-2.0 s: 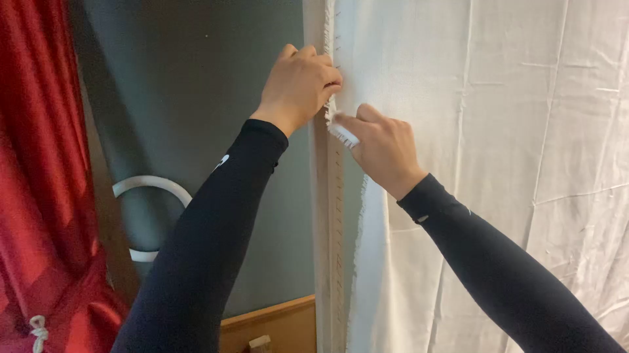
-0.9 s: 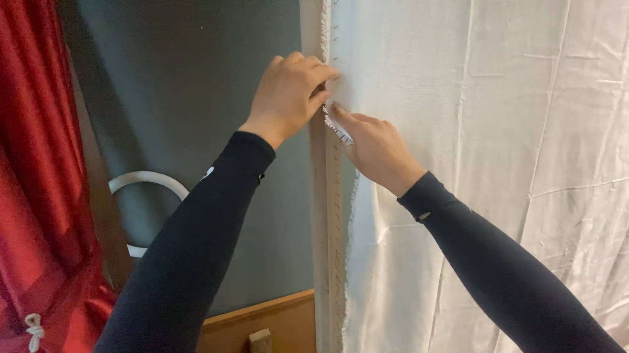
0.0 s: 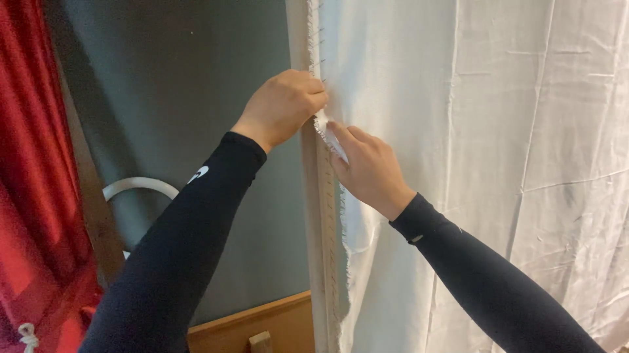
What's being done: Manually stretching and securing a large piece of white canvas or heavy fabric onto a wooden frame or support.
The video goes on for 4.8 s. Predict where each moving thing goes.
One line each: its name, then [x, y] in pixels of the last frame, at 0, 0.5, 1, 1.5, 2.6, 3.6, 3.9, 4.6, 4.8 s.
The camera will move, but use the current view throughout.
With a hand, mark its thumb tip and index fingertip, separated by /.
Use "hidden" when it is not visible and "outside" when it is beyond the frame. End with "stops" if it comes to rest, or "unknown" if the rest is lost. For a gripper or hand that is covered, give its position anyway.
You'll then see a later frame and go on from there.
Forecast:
large white fabric sheet: [477, 165] [473, 169] [469, 168] [472, 173] [461, 176] [457, 176] stops
left hand: [310, 104]/[312, 105] [327, 102]/[317, 102] [320, 101]/[314, 103] [317, 102]/[311, 106] [325, 113]/[319, 109] [320, 113]/[317, 110] [320, 112]/[317, 108] [315, 118]/[314, 106] [313, 118]/[313, 107]
right hand: [335, 155]/[330, 125] [352, 132]/[346, 120] [345, 139]/[342, 136] [342, 167]/[335, 143] [334, 185]/[329, 151] [323, 195]/[322, 167] [320, 195]/[319, 170] [327, 200]/[324, 167] [329, 207]/[325, 174]

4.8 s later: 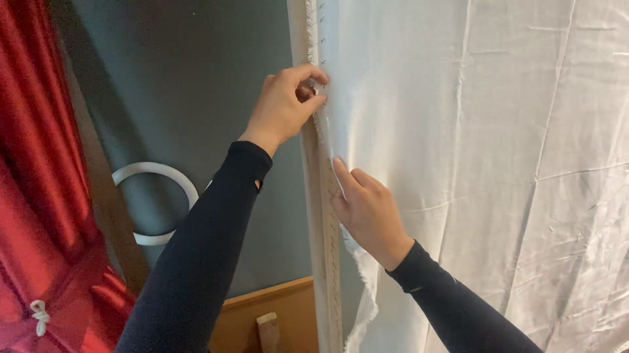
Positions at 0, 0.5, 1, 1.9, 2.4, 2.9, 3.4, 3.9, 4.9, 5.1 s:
large white fabric sheet: [480, 159] [483, 157] [479, 156] [478, 161] [471, 169] [465, 167] [467, 164] [470, 164] [466, 156] [466, 156]
left hand: [323, 98]/[323, 85] [321, 96]/[324, 94] [313, 101]/[315, 102] [308, 105]/[312, 110] [307, 107]/[313, 106] [309, 108]/[312, 105] [305, 107]/[312, 105] [308, 103]/[318, 98] [307, 97]/[307, 95] [300, 95]/[306, 95]
right hand: [340, 194]/[335, 159] [341, 188]/[337, 172] [341, 146]/[346, 122] [340, 174]/[335, 160] [373, 231]/[385, 209] [395, 207]/[387, 201] [359, 160]/[355, 139] [336, 153]/[346, 154] [342, 130]/[355, 125] [333, 133]/[325, 98]

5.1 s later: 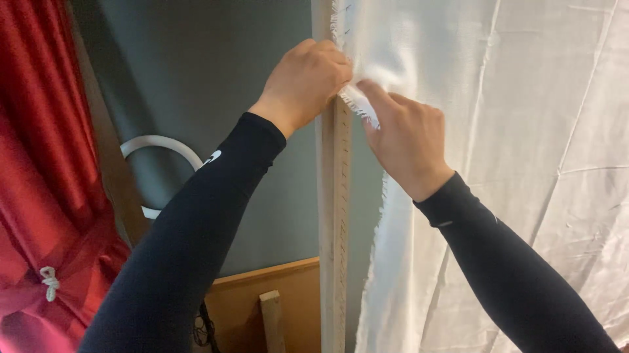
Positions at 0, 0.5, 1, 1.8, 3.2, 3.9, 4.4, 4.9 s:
large white fabric sheet: [503, 152] [497, 146] [494, 147] [497, 145] [502, 147] [499, 150] [491, 151] [489, 151]
left hand: [335, 79]/[341, 80] [333, 76]/[335, 82] [343, 82]/[339, 84] [352, 88]/[348, 84] [357, 88]/[349, 85] [353, 91]/[351, 85] [329, 105]/[348, 90] [343, 110]/[342, 100]
right hand: [366, 120]/[363, 84] [356, 122]/[344, 109] [356, 125]/[349, 108] [354, 136]/[347, 115] [359, 140]/[353, 123] [363, 141]/[355, 129] [355, 157]/[355, 154] [359, 164]/[349, 154]

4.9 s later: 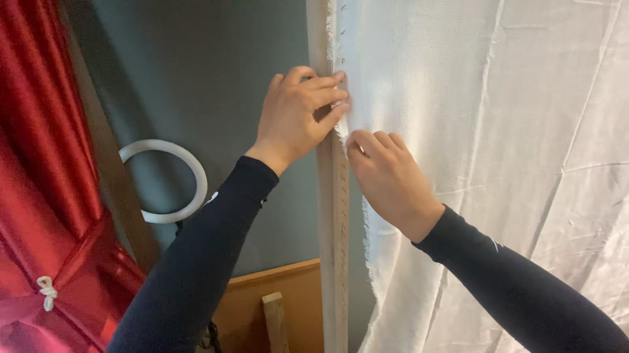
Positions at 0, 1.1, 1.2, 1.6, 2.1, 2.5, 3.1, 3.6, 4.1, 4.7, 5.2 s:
left hand: [345, 107]/[344, 97] [351, 111]/[349, 99] [352, 111]/[350, 99] [354, 112]/[350, 100] [352, 111]/[349, 98] [352, 112]/[348, 101] [353, 114]/[350, 107] [346, 120]/[349, 120] [342, 119]/[346, 122] [341, 120]/[345, 122] [343, 122]/[340, 126]
right hand: [363, 163]/[352, 153] [353, 162]/[354, 153] [355, 163]/[355, 153] [355, 162]/[357, 153] [352, 162]/[356, 155] [354, 165]/[361, 159] [367, 162]/[364, 146] [372, 140]/[369, 129] [374, 148]/[361, 129] [373, 163]/[355, 141] [374, 166]/[354, 143]

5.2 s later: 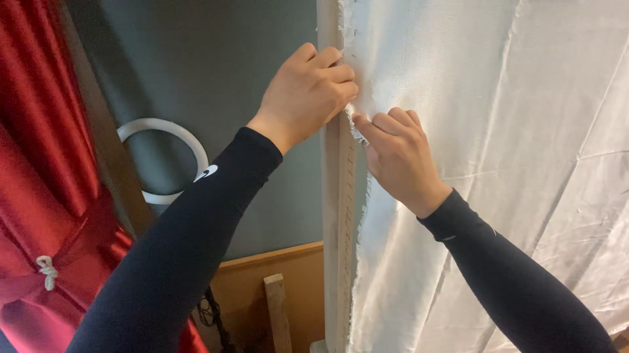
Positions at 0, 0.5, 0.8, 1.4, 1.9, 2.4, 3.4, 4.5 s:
large white fabric sheet: [508, 136] [503, 136] [500, 136] [498, 137] [496, 140] [497, 140] [496, 134] [488, 136]
left hand: [341, 93]/[337, 97] [349, 100]/[344, 95] [344, 101]/[345, 95] [333, 106]/[332, 110] [333, 107]/[328, 116] [332, 109]/[330, 117] [342, 113]/[344, 103] [329, 128]/[336, 118]
right hand: [373, 142]/[352, 116] [360, 140]/[345, 119] [361, 141]/[341, 117] [360, 143]/[350, 125] [358, 150]/[350, 132] [359, 152]/[349, 131] [354, 143]/[340, 123] [351, 157]/[344, 141]

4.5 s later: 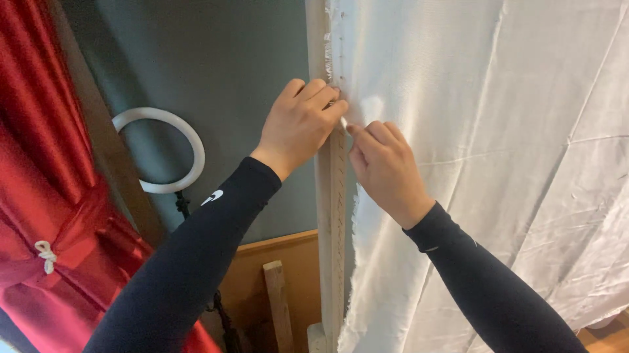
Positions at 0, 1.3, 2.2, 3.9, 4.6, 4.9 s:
large white fabric sheet: [499, 124] [490, 205] [449, 218] hidden hidden [460, 203]
right hand: [355, 145]/[348, 128] [433, 265]/[432, 267] outside [362, 259]/[376, 270] [378, 242]/[384, 255] [410, 268]/[415, 281]

